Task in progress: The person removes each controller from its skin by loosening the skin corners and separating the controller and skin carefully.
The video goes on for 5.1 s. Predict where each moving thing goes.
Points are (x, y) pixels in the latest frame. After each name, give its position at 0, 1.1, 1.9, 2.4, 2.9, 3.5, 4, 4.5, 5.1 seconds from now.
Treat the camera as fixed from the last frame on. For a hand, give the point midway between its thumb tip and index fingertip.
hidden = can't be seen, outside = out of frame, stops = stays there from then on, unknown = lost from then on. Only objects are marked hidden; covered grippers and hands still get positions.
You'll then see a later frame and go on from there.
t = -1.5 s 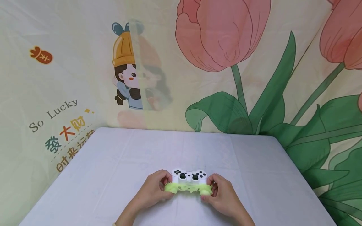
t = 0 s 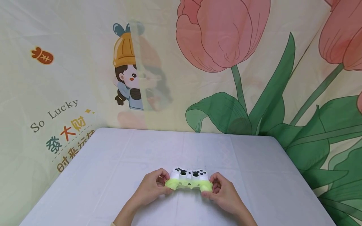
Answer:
left hand: (170, 188) (170, 190) (173, 192) (175, 190) (178, 191) (172, 186) (171, 181) stops
right hand: (205, 190) (203, 193) (202, 188) (199, 186) (198, 183) (204, 183) stops

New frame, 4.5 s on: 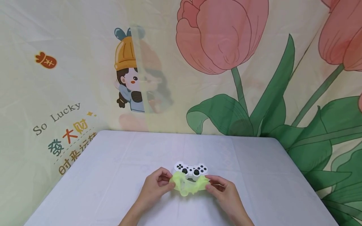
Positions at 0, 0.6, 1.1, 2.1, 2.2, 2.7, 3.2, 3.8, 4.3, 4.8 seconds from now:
left hand: (172, 183) (172, 181) (171, 181) (173, 181) (172, 179) (170, 178) (170, 178) (169, 174) (170, 174) (173, 180)

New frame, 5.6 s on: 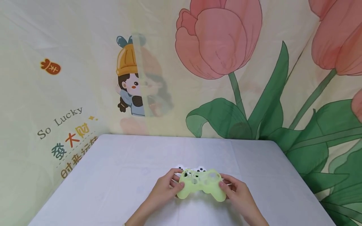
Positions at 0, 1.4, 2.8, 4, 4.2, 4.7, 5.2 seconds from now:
light green silicone controller skin: (201, 185) (243, 193) stops
left hand: (184, 179) (225, 186) (169, 160) (177, 169) (178, 170) stops
right hand: (218, 180) (257, 188) (229, 170) (199, 173) stops

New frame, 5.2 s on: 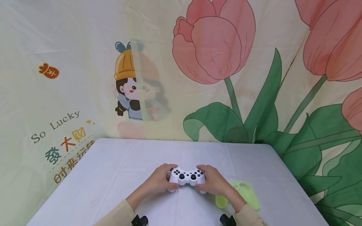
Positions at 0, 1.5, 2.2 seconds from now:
white game controller: (187, 176) (231, 162) (231, 165)
left hand: (176, 176) (219, 164) (219, 166)
right hand: (195, 178) (237, 165) (236, 168)

